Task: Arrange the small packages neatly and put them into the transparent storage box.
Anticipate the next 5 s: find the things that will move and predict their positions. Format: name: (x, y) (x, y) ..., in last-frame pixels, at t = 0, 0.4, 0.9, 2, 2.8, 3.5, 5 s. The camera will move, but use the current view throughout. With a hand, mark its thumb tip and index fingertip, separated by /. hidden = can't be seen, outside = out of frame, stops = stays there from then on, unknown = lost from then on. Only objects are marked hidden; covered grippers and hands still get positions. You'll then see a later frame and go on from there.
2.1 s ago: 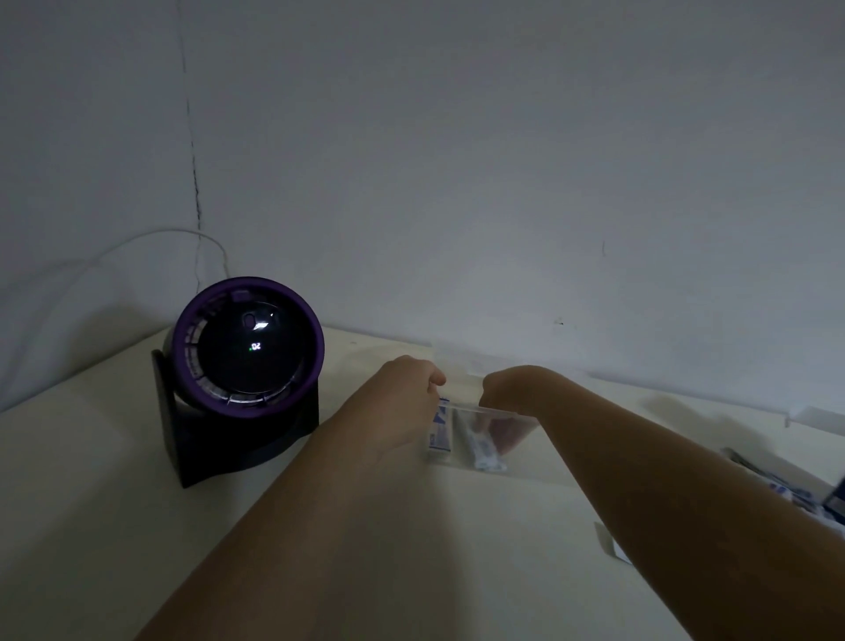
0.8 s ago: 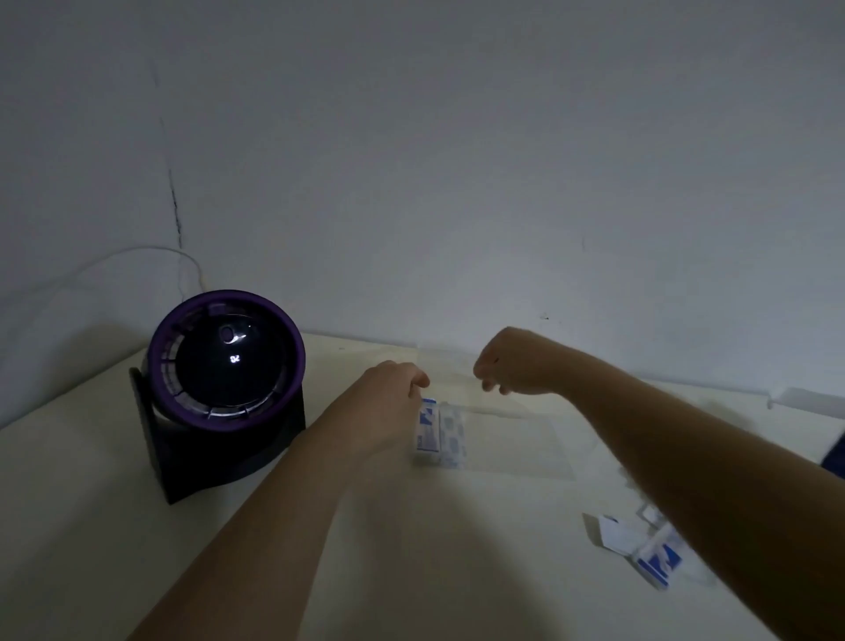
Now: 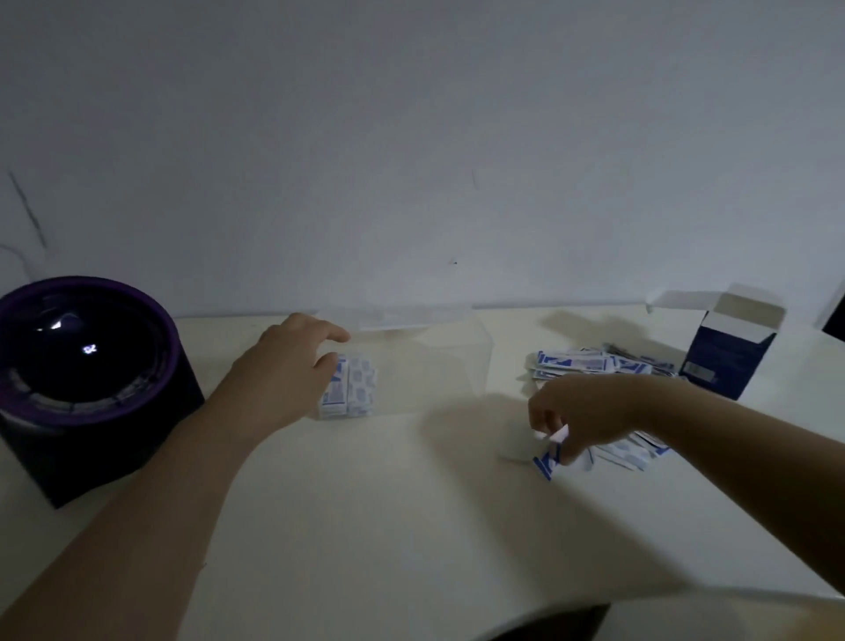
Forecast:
stack of blue and white bandage packets: (552, 453) (529, 385) (502, 443) (463, 411) (409, 381) (414, 400) (407, 397)
bundle of pale patterned bandage strips: hidden hidden hidden hidden (462, 450) (476, 466) (476, 466)
left hand: (331, 350)/(346, 335) (351, 327)/(369, 310) (500, 457)/(500, 416) (460, 393)/(488, 399) (414, 353)/(428, 360) (426, 372)/(457, 369) (416, 363)/(446, 368)
right hand: (552, 459)/(533, 433) (525, 400)/(564, 402) (509, 448)/(530, 445) (464, 420)/(465, 413) (466, 427)/(446, 411) (500, 391)/(512, 400) (592, 440)/(577, 435)

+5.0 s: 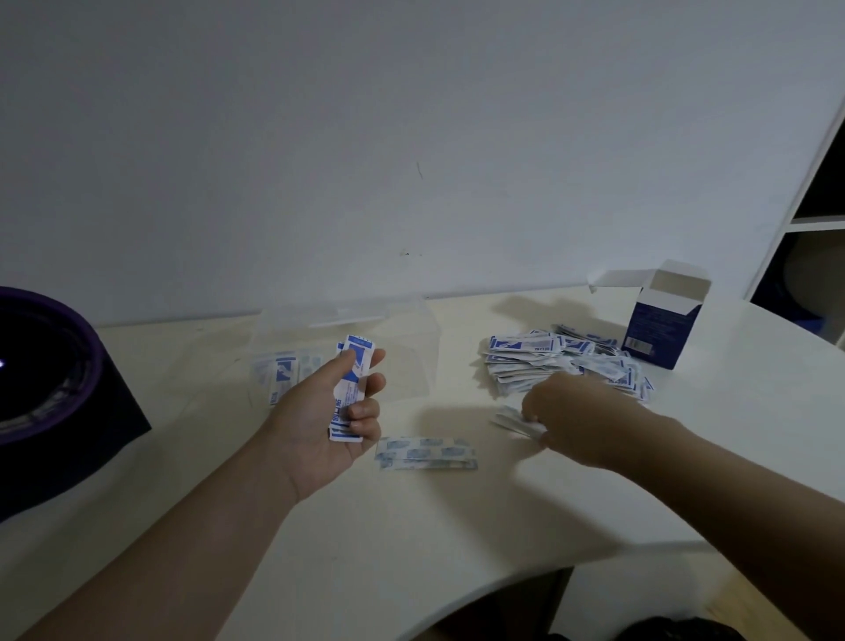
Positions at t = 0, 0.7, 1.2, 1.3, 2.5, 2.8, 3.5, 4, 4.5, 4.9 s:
stack of blue and white bandage packets: (351, 390) (346, 387) (357, 394) (358, 396) (382, 409) (389, 397) (370, 364) (363, 354) (363, 365) (373, 369)
left hand: (361, 355)/(391, 358) (355, 351)/(386, 353) (373, 362)/(398, 361) (374, 364)/(400, 363) (401, 409)/(395, 434) (402, 397)/(409, 393) (383, 360)/(405, 365) (376, 355)/(400, 356) (378, 358)/(389, 359) (388, 361)/(397, 362)
right hand: (538, 417)/(526, 414) (541, 445)/(525, 432) (533, 430)/(529, 421) (537, 449)/(532, 421) (455, 356)/(444, 348) (436, 382)/(414, 349) (525, 350)/(529, 328) (518, 299)/(522, 315) (396, 365)/(368, 370) (407, 366)/(386, 367)

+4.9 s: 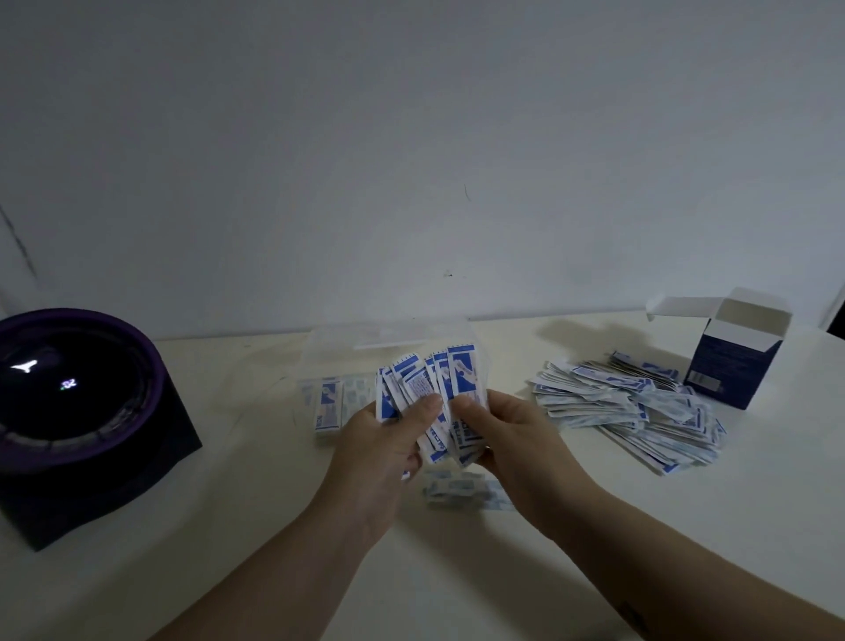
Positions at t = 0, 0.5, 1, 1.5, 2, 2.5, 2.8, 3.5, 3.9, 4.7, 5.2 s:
stack of blue and white bandage packets: (422, 400) (414, 410) (431, 446) (427, 439) (426, 439) (415, 434) (431, 435) (436, 443) (447, 425) (468, 413) (537, 393)
left hand: (439, 394)/(446, 394) (431, 388)/(442, 380) (455, 410)/(478, 397) (446, 397)/(469, 395) (445, 398)/(469, 397) (445, 392)/(455, 393) (455, 394)/(483, 403) (458, 414)/(486, 408) (476, 437)/(503, 403) (491, 391)/(506, 395) (562, 370)/(577, 372)
right hand: (457, 399)/(435, 399) (426, 408)/(408, 415) (416, 540)/(393, 371) (543, 328)/(544, 321) (606, 376)/(616, 390) (516, 369)/(512, 383) (429, 420)/(430, 421) (413, 529)/(381, 396) (417, 523)/(400, 392) (577, 330)/(562, 334) (633, 372)/(625, 380)

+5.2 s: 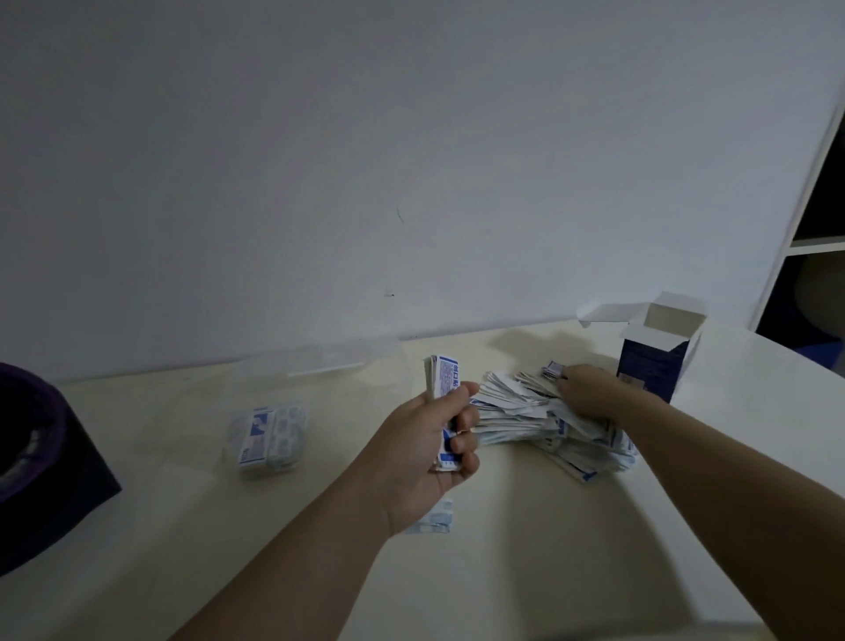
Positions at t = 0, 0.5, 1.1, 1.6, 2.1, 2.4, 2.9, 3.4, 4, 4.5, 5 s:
stack of blue and white bandage packets: (445, 412) (393, 416) (395, 417) (354, 421) (315, 429) (294, 425) (303, 423) (307, 418) (315, 411) (286, 387) (266, 362)
left hand: (468, 389)/(482, 389) (416, 392)/(430, 393) (418, 392)/(431, 391) (379, 385)/(391, 395) (334, 392)/(367, 387) (308, 382)/(336, 382) (328, 382)/(345, 388) (357, 425)/(384, 412) (354, 439)/(390, 412) (312, 435)/(334, 394) (283, 402)/(320, 338)
right hand: (564, 381)/(561, 389) (525, 372)/(527, 377) (535, 393)/(553, 400) (433, 379)/(432, 382) (336, 387)/(316, 413) (352, 369)/(342, 344) (291, 498)/(289, 357) (309, 514)/(266, 380) (309, 504)/(282, 376) (322, 381)/(325, 302) (262, 370)/(248, 381)

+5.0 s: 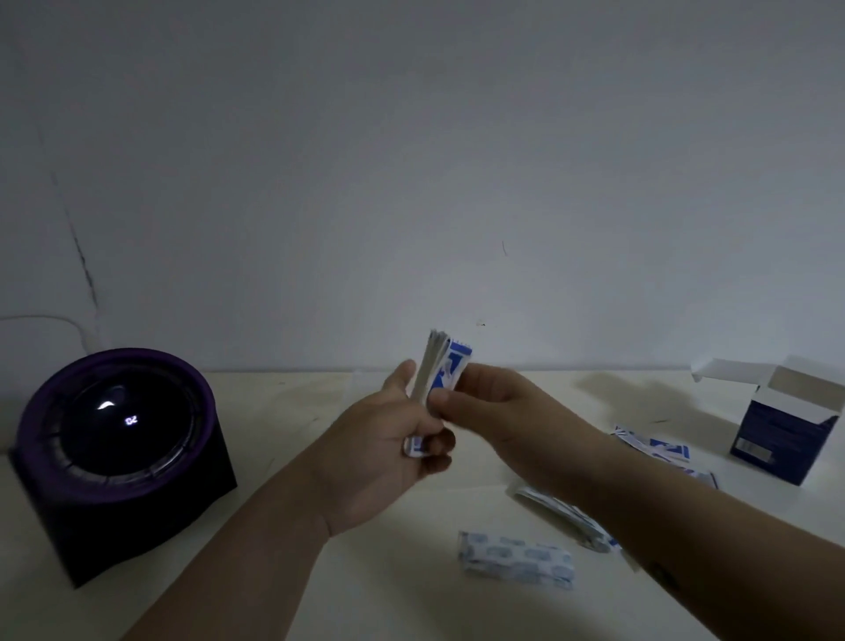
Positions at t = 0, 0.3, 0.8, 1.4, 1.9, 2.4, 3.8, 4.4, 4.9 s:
stack of blue and white bandage packets: (434, 390) (437, 346) (427, 447) (411, 456) stops
bundle of pale patterned bandage strips: (516, 559) (516, 559) (516, 559) (516, 559) (516, 559) (514, 558) (474, 444) (481, 496) (483, 500)
left hand: (444, 432)/(458, 367) (353, 375)/(368, 335) (364, 431)/(368, 423) (361, 433)/(367, 428) (365, 432)/(369, 420) (363, 435)/(364, 411) (501, 428)/(537, 421) (497, 474)/(518, 449) (499, 478)/(525, 455)
right hand: (423, 396)/(405, 404) (439, 339)/(451, 351) (440, 453)/(438, 454) (409, 455)/(413, 455) (414, 407)/(421, 393) (502, 573)/(494, 520) (488, 436)/(455, 430) (646, 524)/(663, 488) (650, 488)/(668, 497)

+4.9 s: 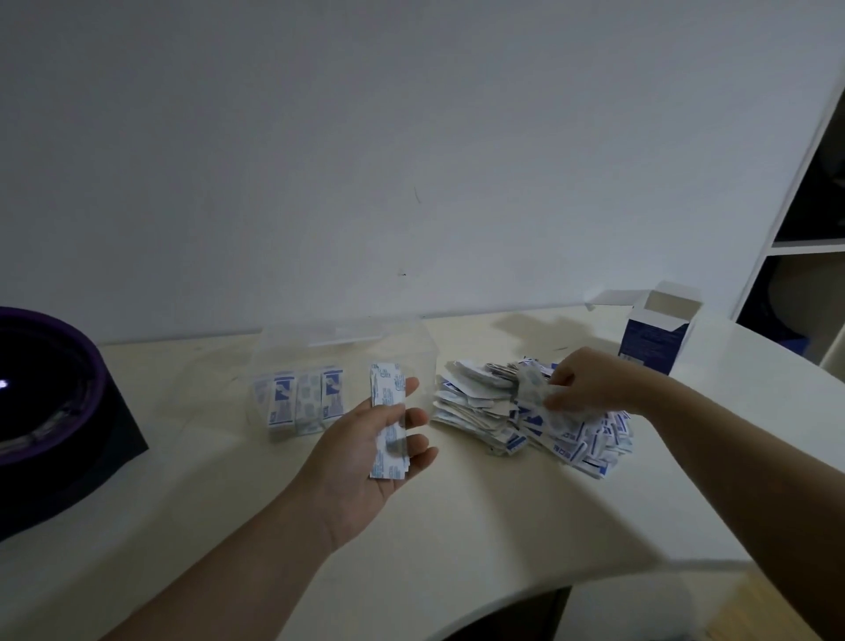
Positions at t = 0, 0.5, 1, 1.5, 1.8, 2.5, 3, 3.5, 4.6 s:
bundle of pale patterned bandage strips: (388, 420) (387, 421) (372, 412) (378, 405) (373, 407) (390, 429) (396, 421) (380, 388) (303, 283)
left hand: (404, 400)/(425, 377) (406, 407)/(428, 381) (388, 379)/(412, 361) (394, 400)/(402, 374) (396, 398)/(403, 374) (411, 430)/(434, 402) (412, 435)/(432, 425) (402, 404)/(422, 400) (334, 328)/(295, 270)
right hand: (543, 399)/(558, 405) (572, 330)/(577, 350) (422, 396)/(396, 389) (403, 406)/(383, 402) (390, 405)/(360, 396) (364, 505)/(350, 399) (373, 485)/(354, 402) (373, 396)/(345, 375) (297, 288)/(286, 294)

